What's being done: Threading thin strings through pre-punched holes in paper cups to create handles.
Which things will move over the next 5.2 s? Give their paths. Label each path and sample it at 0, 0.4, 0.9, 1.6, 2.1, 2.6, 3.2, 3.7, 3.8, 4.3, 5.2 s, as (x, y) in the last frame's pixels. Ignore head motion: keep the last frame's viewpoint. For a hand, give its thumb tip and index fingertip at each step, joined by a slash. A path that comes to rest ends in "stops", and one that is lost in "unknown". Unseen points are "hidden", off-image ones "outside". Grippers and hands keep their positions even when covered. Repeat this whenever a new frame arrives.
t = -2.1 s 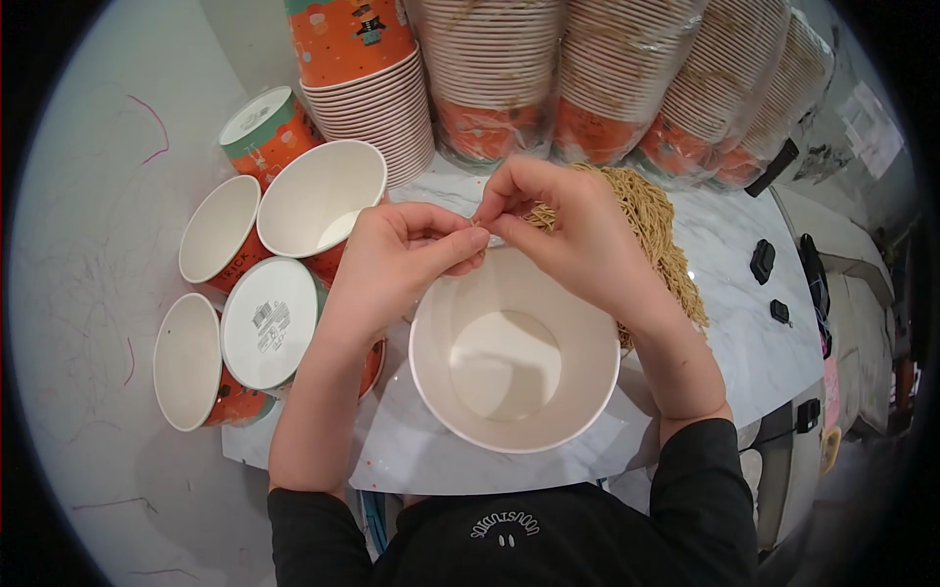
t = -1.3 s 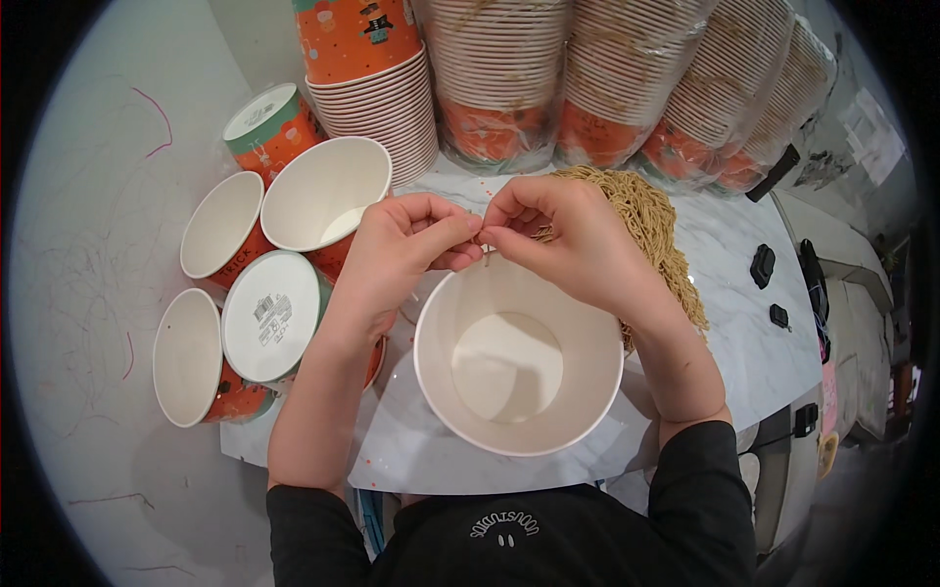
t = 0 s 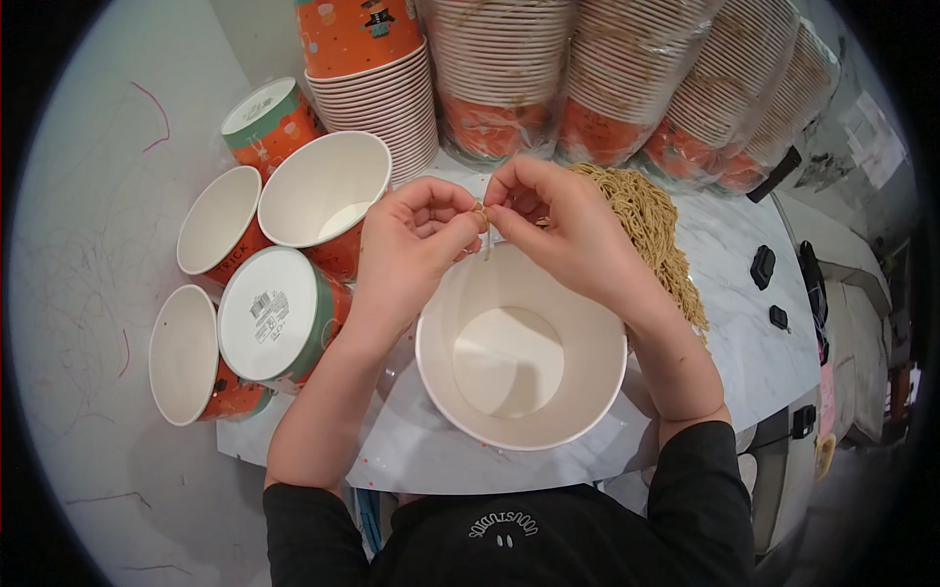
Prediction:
orange Halloween paper cup: (520, 346) (518, 349) (520, 349) (517, 347) (515, 348) (517, 355) (512, 357) (488, 311) (483, 345) (465, 321) (465, 321)
thin tan string: (486, 232) (485, 235) (487, 233) (487, 233) (471, 227) (468, 229) (447, 215) (468, 250) (458, 250) (415, 251) (460, 287)
left hand: (477, 216)/(474, 210) (476, 213)/(471, 208) (472, 211)/(467, 204) (472, 225)/(462, 214) (452, 210)/(450, 204) (447, 208)/(442, 204) (401, 198)/(383, 187) (467, 269)/(449, 243) (475, 263)/(461, 239) (381, 273)/(385, 279) (429, 271)/(412, 310)
right hand: (494, 211)/(498, 208) (494, 215)/(495, 210) (491, 211)/(488, 215) (489, 209)/(490, 209) (484, 233)/(496, 228) (500, 243)/(509, 232) (492, 259)/(486, 243) (496, 262)/(482, 186) (484, 303)/(461, 234) (565, 156)/(556, 131) (458, 287)/(448, 295)

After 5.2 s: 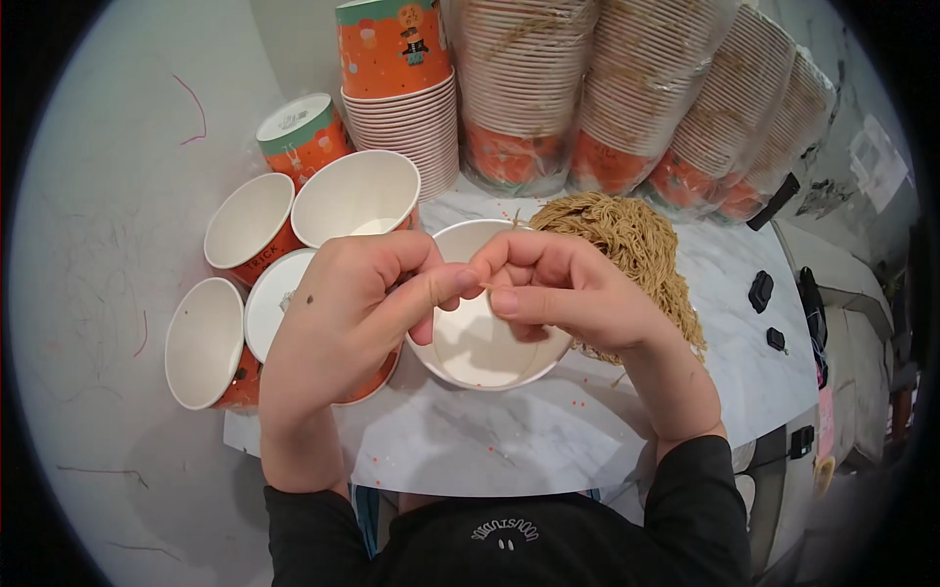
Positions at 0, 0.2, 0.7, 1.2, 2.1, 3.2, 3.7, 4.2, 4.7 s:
orange Halloween paper cup: (488, 323) (488, 323) (506, 309) (529, 274) (530, 254) (527, 247) (530, 274) (509, 297) (525, 327)
thin tan string: (486, 288) (480, 287) (516, 237) (510, 235) (499, 232) (528, 238) (532, 239) hidden hidden
left hand: (461, 272)/(442, 307) (461, 263)/(444, 305) (459, 392)/(491, 347) (462, 252)/(482, 211) (454, 237)/(458, 239) (518, 300)/(519, 224) (491, 249)/(513, 225) (504, 263)/(508, 254) (493, 263)/(492, 253)
right hand: (486, 286)/(476, 294) (489, 286)/(477, 283) (532, 233)/(521, 233) (542, 288)/(546, 271) (532, 273)/(545, 264) (559, 253)/(565, 239) (556, 254)/(570, 244) (549, 265)/(551, 249) (540, 259)/(535, 240)

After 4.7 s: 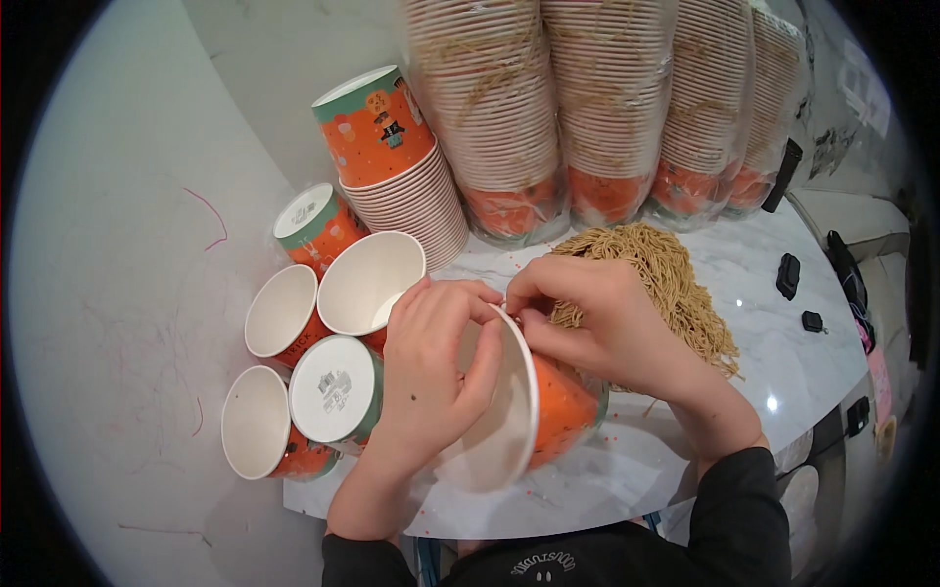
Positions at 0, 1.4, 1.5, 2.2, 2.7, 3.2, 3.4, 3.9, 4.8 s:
orange Halloween paper cup: (514, 389) (555, 407) (547, 411) (538, 402) (541, 406) (542, 414) stops
thin tan string: hidden (486, 313) (488, 324) (493, 321) (479, 340) (478, 433) (475, 431) (477, 418) (471, 413)
left hand: (485, 332)/(482, 324) (471, 312)/(474, 323) (476, 311)/(477, 322) (479, 331)/(476, 315) (458, 359)/(452, 352) (458, 352)/(448, 329) (481, 347)/(471, 334) (474, 335)/(475, 323) (478, 314)/(491, 321)
right hand: (525, 322)/(517, 306) (526, 334)/(518, 321) (520, 331)/(513, 319) (506, 311)/(504, 304) (509, 312)/(516, 308) (505, 324)/(515, 317) (504, 327)/(513, 319) (505, 338)/(504, 322) (499, 335)/(499, 323)

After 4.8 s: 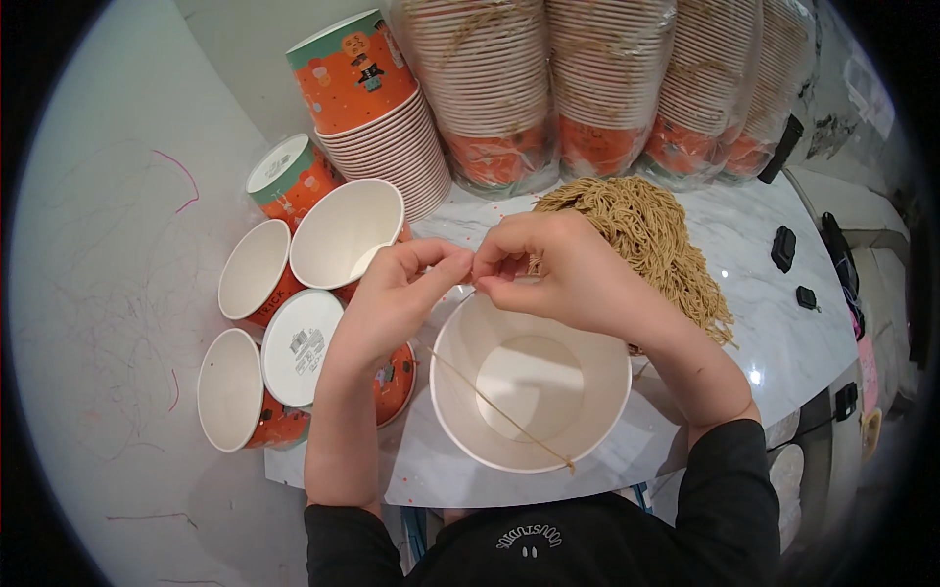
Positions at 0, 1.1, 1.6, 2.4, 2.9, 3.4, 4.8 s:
thin tan string: (457, 373) (466, 361) (466, 359) (464, 359) (464, 355) (465, 353) (464, 347)
left hand: (466, 262)/(480, 271) (476, 272)/(470, 270) (479, 262)/(472, 259) (482, 250)/(475, 243) (484, 246)/(477, 239) (480, 252)/(477, 245) (457, 251)/(464, 253)
right hand: (489, 286)/(489, 272) (495, 268)/(499, 255) (495, 269)/(500, 256) (496, 249)/(499, 252) (495, 247)/(501, 247) (503, 244)/(505, 241) (511, 283)/(517, 268)

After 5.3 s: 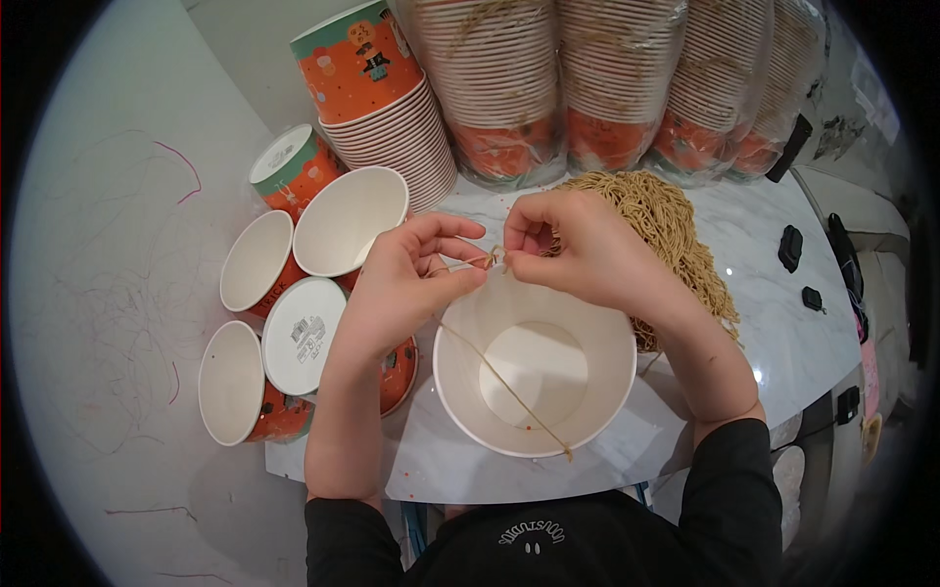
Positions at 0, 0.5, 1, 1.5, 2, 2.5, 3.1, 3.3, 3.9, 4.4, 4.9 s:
orange Halloween paper cup: (535, 360) (530, 360) (535, 359) (532, 360) (531, 364) (533, 370) (530, 375) (528, 376) (533, 377) (531, 375) (528, 386)
thin tan string: (468, 343) (464, 349) (471, 349) (467, 351) (473, 357) (477, 359) (469, 360) (467, 362) (471, 357) (470, 359) (468, 366)
left hand: (479, 263)/(478, 237) (483, 253)/(481, 237) (486, 263)/(477, 231) (503, 252)/(497, 238) (500, 261)/(493, 253) (500, 264)/(497, 253) (498, 258)/(498, 253) (498, 260)/(500, 256) (497, 262)/(502, 255) (495, 271)/(497, 237) (497, 280)/(504, 256)
right hand: (519, 262)/(525, 252) (506, 266)/(508, 237) (509, 253)/(515, 241) (507, 240)/(508, 242) (521, 251)/(525, 237) (522, 257)/(525, 244) (533, 233)/(526, 230) (531, 247)/(520, 237) (523, 258)/(531, 239) (536, 242)/(529, 232) (528, 257)/(524, 247)

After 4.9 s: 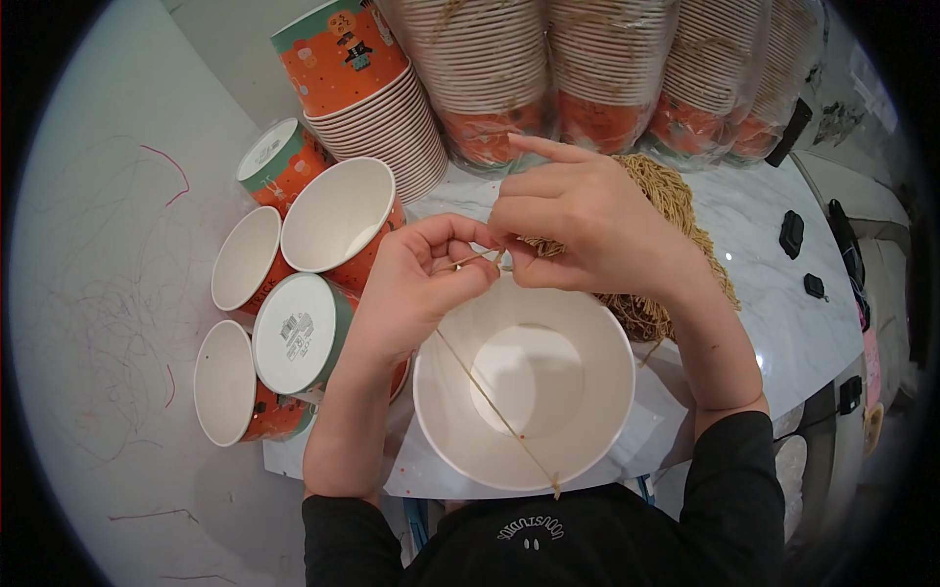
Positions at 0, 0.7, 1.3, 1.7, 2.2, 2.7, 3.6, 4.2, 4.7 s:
orange Halloween paper cup: (523, 380) (533, 378) (520, 361) (514, 381) (514, 384) (528, 392) (593, 300) (628, 23) (463, 214)
thin tan string: (460, 361) (467, 348) (476, 332) (462, 352) (447, 353) (422, 360) (584, 385) (563, 131) hidden
left hand: (488, 270)/(495, 244) (482, 241)/(483, 239) (441, 216)/(447, 188) (440, 248)/(421, 197) (429, 251)/(395, 207) (332, 253)/(291, 240) (519, 375)/(530, 341) outside outside
right hand: (521, 245)/(515, 235) (533, 257)/(546, 242) (477, 262)/(468, 249) (472, 276)/(475, 259) (473, 287)/(469, 275) (483, 306)/(475, 286) (592, 224)/(602, 219) (702, 75)/(690, 64) (540, 169)/(521, 115)

